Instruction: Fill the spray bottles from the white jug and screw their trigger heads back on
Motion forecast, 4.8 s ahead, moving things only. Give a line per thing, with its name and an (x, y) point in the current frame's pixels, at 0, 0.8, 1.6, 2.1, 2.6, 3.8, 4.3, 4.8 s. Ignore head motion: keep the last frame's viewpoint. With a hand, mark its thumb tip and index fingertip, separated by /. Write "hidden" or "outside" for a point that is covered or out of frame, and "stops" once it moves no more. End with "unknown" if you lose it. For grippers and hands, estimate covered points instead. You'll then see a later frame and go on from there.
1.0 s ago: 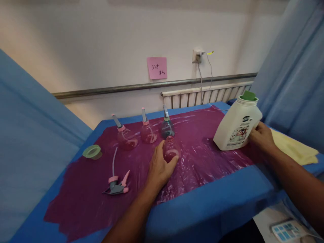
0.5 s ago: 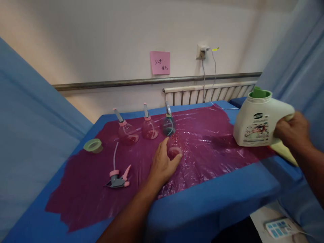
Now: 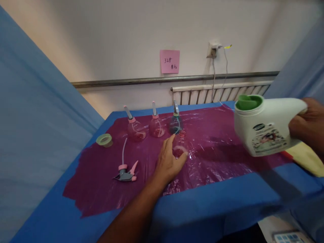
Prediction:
white jug with green spout: hidden (238, 132) (240, 129) (241, 128) (243, 128) stops
clear pink spray bottle: (180, 146) (184, 149) (184, 149) (185, 150) stops
left hand: (184, 152)/(175, 135) (186, 156)/(180, 135) (186, 157)/(182, 135) stops

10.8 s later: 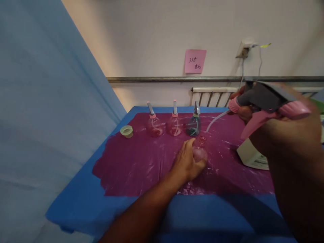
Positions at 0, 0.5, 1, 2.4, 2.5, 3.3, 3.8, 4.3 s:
grey and pink trigger head: (266, 103) (212, 129) (211, 131) (212, 134) (210, 135) (203, 134) (203, 132) (204, 128)
left hand: (203, 160)/(195, 139) (204, 160)/(197, 139) (206, 159)/(198, 138) (204, 159)/(199, 139) (205, 159)/(199, 140) (203, 158)/(202, 134) (203, 158)/(201, 134) (205, 158)/(200, 131)
right hand: (231, 113)/(242, 97) (204, 136)/(207, 126) (202, 141)/(203, 136) (205, 142)/(201, 137) (204, 143)/(202, 136) (200, 140)/(207, 136) (205, 139)/(206, 123) (204, 139)/(207, 123)

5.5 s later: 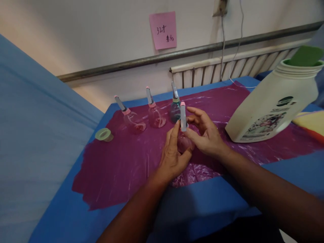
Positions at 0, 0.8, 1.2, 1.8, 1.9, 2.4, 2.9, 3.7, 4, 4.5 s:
clear pink spray bottle: (185, 142) (184, 142) (190, 128) (197, 111) (198, 109) stops
grey and pink trigger head: (183, 117) (185, 117) (200, 95) (207, 86) stops
clear teal spray bottle: (176, 112) (176, 112) (176, 112) (176, 112) (176, 112) (176, 115) (182, 139) stops
grey and green trigger head: (175, 92) (175, 92) (175, 92) (175, 92) (175, 92) (176, 93) (181, 117) (182, 123) stops
left hand: (192, 148)/(179, 122) (193, 147)/(177, 121) (188, 144)/(178, 123) (188, 145)/(185, 128) (189, 145)/(185, 128) (187, 144)/(183, 128) (190, 143)/(175, 124) (189, 142)/(185, 130) (190, 142)/(180, 127) (190, 142)/(179, 127)
right hand: (182, 131)/(186, 109) (180, 133)/(185, 120) (194, 107)/(199, 102) (205, 95)/(209, 87) (207, 95)/(212, 82) (173, 101)/(179, 92) (177, 128)/(184, 114) (184, 134)/(187, 115) (184, 134)/(189, 114) (186, 134)/(189, 112)

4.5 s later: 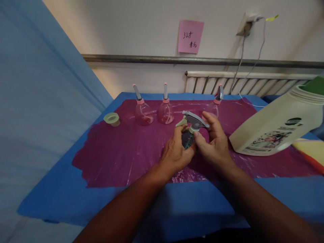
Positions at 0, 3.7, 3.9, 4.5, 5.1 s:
white jug with green spout: (276, 124) (267, 126) (270, 126) (266, 131) (265, 129)
clear teal spray bottle: (188, 139) (191, 137) (191, 135) (195, 136) (195, 136)
grey and green trigger head: (194, 121) (113, 163) stops
left hand: (196, 141)/(188, 125) (196, 148)/(186, 126) stops
right hand: (195, 133)/(202, 113) (278, 131)/(275, 129) (287, 128)/(285, 128) (295, 121)/(296, 122) (287, 115)/(292, 113)

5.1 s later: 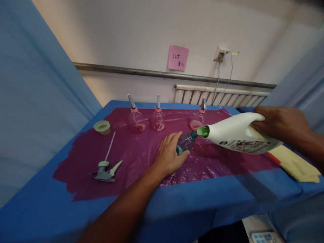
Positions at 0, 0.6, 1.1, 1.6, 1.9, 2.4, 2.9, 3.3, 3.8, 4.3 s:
white jug with green spout: (241, 134) (245, 131) (248, 130) stops
right hand: (252, 122)/(256, 121) (256, 119)/(260, 115) (256, 115)/(264, 115) (256, 115)/(265, 115) (257, 114)/(265, 114) (254, 110)/(265, 114) (257, 113)/(265, 113) stops

